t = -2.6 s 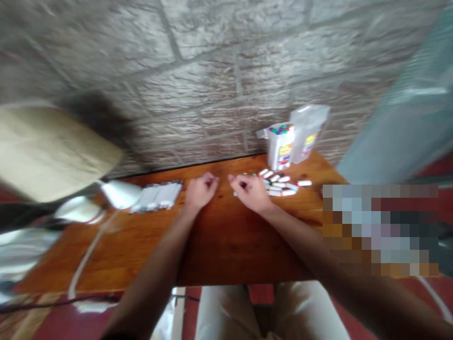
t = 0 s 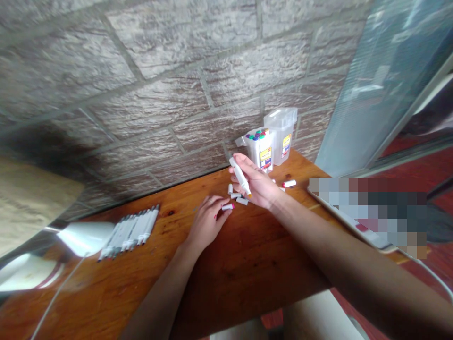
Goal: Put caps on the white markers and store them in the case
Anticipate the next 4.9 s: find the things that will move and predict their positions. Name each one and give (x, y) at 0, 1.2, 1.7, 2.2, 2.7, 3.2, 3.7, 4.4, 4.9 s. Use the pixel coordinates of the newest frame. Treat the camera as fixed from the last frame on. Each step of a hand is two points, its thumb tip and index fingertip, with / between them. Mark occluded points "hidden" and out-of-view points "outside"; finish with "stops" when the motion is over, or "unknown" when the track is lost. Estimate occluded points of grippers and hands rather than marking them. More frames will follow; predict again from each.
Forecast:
white marker with orange tip: (240, 177) (235, 177) (227, 188) (235, 182) (231, 187) (231, 188) (232, 177) (215, 203) (237, 175)
white cap with pink end: (227, 207) (197, 193) (199, 192) (196, 193) (199, 194) (204, 195) (197, 194) (204, 197) (220, 205)
left hand: (231, 211)/(232, 203) (196, 187)/(195, 189) (196, 189)/(196, 192) (192, 187)/(195, 191) (196, 189)/(197, 193) (200, 190)/(201, 194) (192, 188)/(195, 192) (205, 194)/(203, 191) (225, 208)/(222, 205)
right hand: (235, 159)/(235, 160) (214, 185)/(215, 185) (210, 196)/(205, 193) (217, 188)/(216, 188) (213, 195)/(213, 192) (215, 195)/(215, 194) (218, 187)/(228, 196) (209, 214)/(222, 219) (226, 176)/(235, 186)

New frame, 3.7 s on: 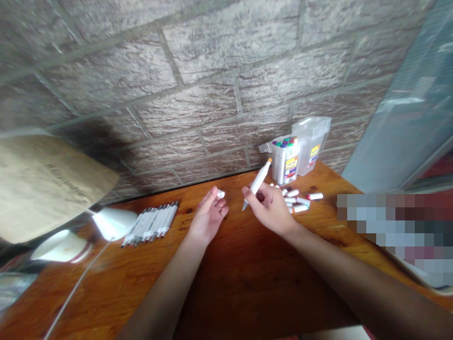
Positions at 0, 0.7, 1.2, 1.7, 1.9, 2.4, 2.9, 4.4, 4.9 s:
white marker with orange tip: (258, 182) (237, 206) (263, 181) (251, 193) (244, 201) (242, 207) (240, 217) (230, 213) (234, 224)
white cap with pink end: (221, 195) (226, 199) (240, 208) (242, 211) hidden hidden hidden (249, 209) (249, 209)
left hand: (217, 189)/(217, 193) (227, 196)/(224, 193) (244, 213)/(241, 210) (244, 212)/(242, 208) (239, 211)/(240, 210) (241, 208)/(237, 214) (236, 199)/(238, 208) (230, 200)/(233, 204) (239, 211)/(242, 216)
right hand: (243, 190)/(251, 201) (231, 217)/(244, 224) (253, 180)/(259, 191) (240, 192)/(248, 202) (234, 202)/(241, 211) (230, 209)/(238, 217) (223, 224)/(237, 228) (246, 183)/(246, 178) (244, 186)/(239, 176)

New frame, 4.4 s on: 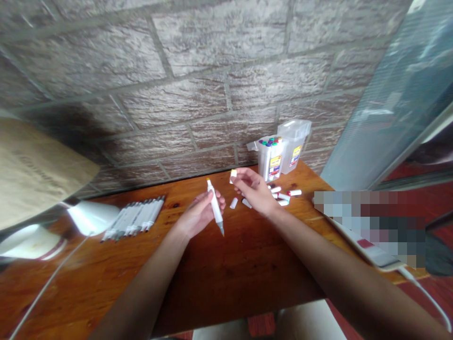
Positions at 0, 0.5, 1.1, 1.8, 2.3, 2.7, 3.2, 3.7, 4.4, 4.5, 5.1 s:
white marker with orange tip: (215, 207) (218, 217) (217, 216) (217, 217) (218, 216) stops
white cap with yellow end: (233, 177) (227, 180) (230, 179) (226, 183) (230, 180) (227, 186) (225, 187) (228, 185) (225, 189) stops
left hand: (215, 194)/(219, 198) (223, 204)/(227, 210) (223, 202)/(227, 209) (224, 202)/(229, 210) (226, 202)/(230, 210) (224, 201)/(229, 208) (225, 200)/(228, 209) (228, 199)/(231, 207) (228, 198)/(230, 202) stops
right hand: (231, 178)/(232, 174) (229, 181)/(226, 172) (231, 179)/(229, 172) (227, 185)/(225, 178) (232, 177)/(232, 173) (227, 185)/(226, 180) (222, 195)/(223, 185) (223, 195)/(227, 182) (224, 189)/(225, 184) stops

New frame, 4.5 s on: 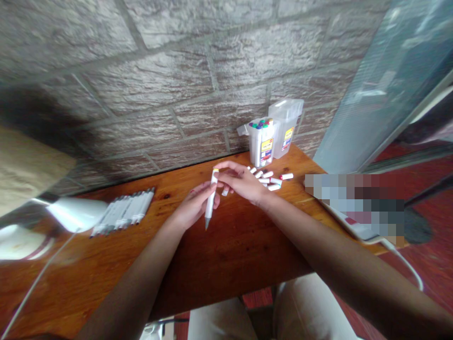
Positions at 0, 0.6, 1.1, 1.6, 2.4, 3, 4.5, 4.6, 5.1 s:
white marker with orange tip: (210, 200) (210, 200) (211, 205) (201, 196) (197, 194) (200, 193) (195, 185) (193, 183) (198, 186)
white cap with yellow end: (214, 176) (215, 175) (212, 180) (195, 171) (189, 169) hidden hidden hidden hidden
left hand: (218, 185)/(221, 188) (218, 185)/(223, 188) (224, 189)/(226, 197) (206, 174)/(210, 182) (198, 170)/(205, 176) (198, 170)/(211, 172) (194, 171)/(204, 172) (194, 172)/(203, 172) (200, 175)/(207, 175)
right hand: (213, 175)/(214, 171) (215, 172)/(215, 171) (211, 176)/(215, 179) (210, 174)/(212, 189) (199, 203)/(202, 209) (200, 202)/(202, 206) (205, 182)/(210, 191) (205, 183)/(209, 190) (199, 199)/(199, 196)

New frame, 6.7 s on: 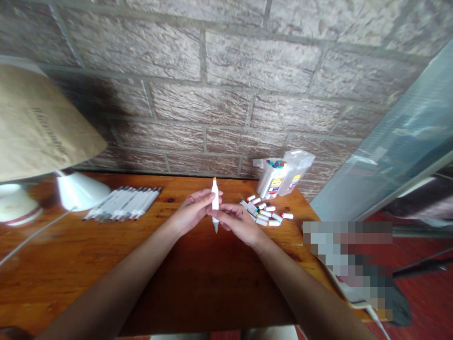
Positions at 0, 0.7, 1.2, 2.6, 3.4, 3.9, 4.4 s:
white marker with orange tip: (215, 204) (206, 196) (212, 205) (218, 223) (219, 222) (232, 222) (236, 219)
left hand: (217, 197)/(221, 194) (208, 187)/(208, 186) (215, 193)/(216, 192) (228, 209)/(233, 211) (230, 209)/(224, 213) (235, 222)/(241, 223) (236, 223)/(240, 223)
right hand: (211, 215)/(210, 219) (245, 194)/(243, 197) (262, 217)/(263, 220) (240, 193)/(238, 190) (231, 206)/(231, 195) (231, 211)/(230, 197) (235, 201)/(233, 186)

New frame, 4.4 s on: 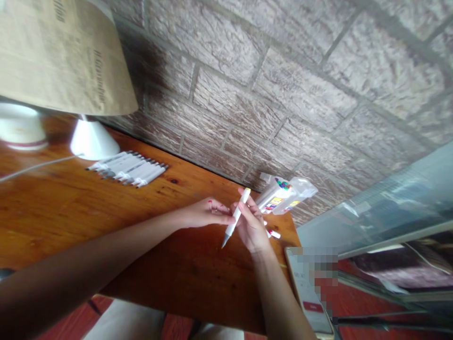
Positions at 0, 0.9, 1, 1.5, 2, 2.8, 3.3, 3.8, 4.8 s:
white marker with orange tip: (234, 220) (243, 231) (241, 233) (240, 228) (235, 224) (233, 215) (240, 212) (250, 217) (241, 221)
white cap with yellow end: (245, 195) (258, 209) (256, 210) (255, 207) (251, 207) (247, 197) (254, 194) (268, 204) (261, 207)
left hand: (235, 224)/(235, 225) (235, 211)/(232, 225) (235, 217)/(233, 229) (236, 230)/(234, 225) (237, 234)/(233, 237) (237, 217)/(234, 227) (237, 215)/(232, 228) (233, 204)/(227, 215) (236, 220)/(232, 217)
right hand: (240, 203)/(240, 189) (258, 201)/(252, 207) (256, 201)/(249, 207) (258, 198)/(249, 206) (258, 195)/(237, 201) (240, 202)/(237, 192) (247, 199)/(246, 188) (274, 198)/(259, 209) (266, 198)/(255, 211)

